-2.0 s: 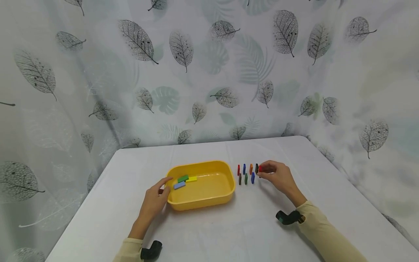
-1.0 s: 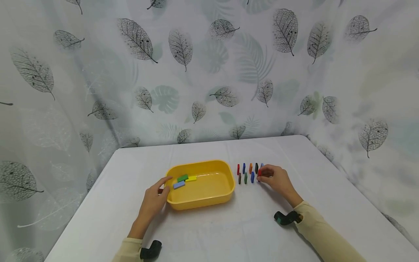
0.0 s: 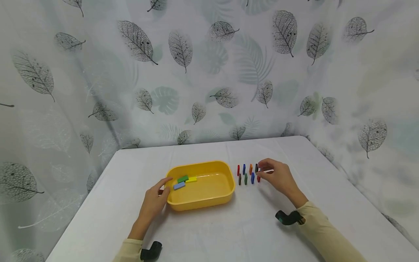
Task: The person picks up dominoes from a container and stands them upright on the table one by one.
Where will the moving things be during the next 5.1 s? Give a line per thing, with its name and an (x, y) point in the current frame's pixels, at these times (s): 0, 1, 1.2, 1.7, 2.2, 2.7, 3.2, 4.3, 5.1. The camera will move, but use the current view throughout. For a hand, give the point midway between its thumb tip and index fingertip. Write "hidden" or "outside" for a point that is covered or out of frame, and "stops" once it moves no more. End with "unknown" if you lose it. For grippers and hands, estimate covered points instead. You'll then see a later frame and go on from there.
right hand: (259, 170) (209, 171) (202, 173) (193, 176) (192, 180) (192, 184) (193, 186) (192, 184) (195, 183)

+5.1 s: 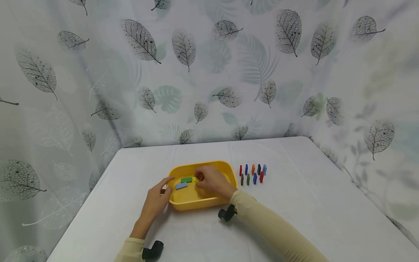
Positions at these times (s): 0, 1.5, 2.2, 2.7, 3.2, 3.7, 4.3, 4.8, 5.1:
yellow domino: (196, 180) (206, 172) (214, 170) (219, 169) (225, 167) (232, 166) (240, 164) (248, 163) (251, 163)
right hand: (197, 183) (207, 175) (214, 173) (220, 172) (225, 170) (233, 168) (241, 167) (248, 165) (252, 165)

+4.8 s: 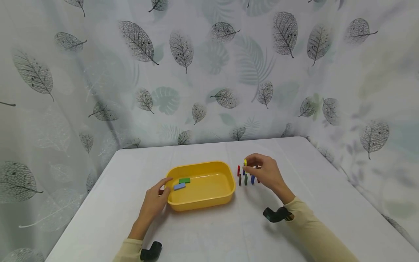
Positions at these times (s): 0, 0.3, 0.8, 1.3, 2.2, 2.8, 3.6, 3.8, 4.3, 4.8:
yellow domino: (245, 163) (249, 163) (254, 163) (258, 164) (264, 166) (266, 170) (265, 173) (265, 173) (266, 173) hidden
right hand: (246, 165) (250, 165) (255, 165) (259, 165) (265, 167) (267, 171) (266, 175) (266, 175) (267, 175) (260, 170)

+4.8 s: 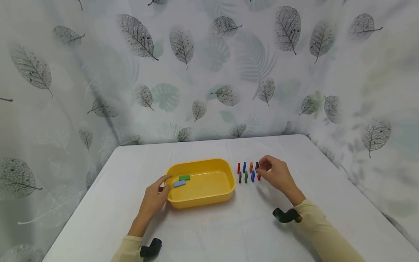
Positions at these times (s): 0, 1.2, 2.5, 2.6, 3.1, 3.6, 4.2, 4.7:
light blue domino: (179, 183) (179, 183) (182, 187) (183, 187) (183, 186) (184, 183) (187, 177) (192, 174)
right hand: (260, 168) (185, 181) (185, 189) (185, 189) (184, 189) (185, 186) (187, 182) (192, 178)

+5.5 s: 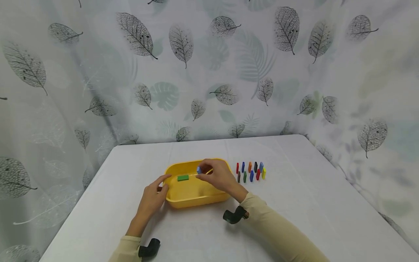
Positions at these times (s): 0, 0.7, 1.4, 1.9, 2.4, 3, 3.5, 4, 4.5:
light blue domino: (199, 170) (209, 169) (223, 169) (231, 169) (237, 170) (241, 174) (242, 178) (242, 181) (242, 185)
right hand: (199, 174) (209, 173) (222, 172) (231, 172) (237, 173) (241, 177) (242, 181) (242, 183) (242, 186)

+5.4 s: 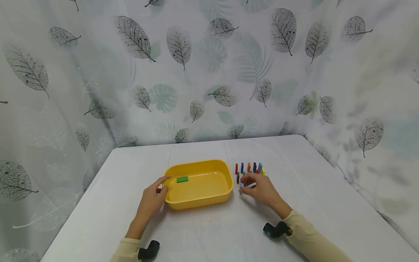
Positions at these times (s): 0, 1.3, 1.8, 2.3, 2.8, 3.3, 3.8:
right hand: (242, 185) (182, 177) (183, 183) stops

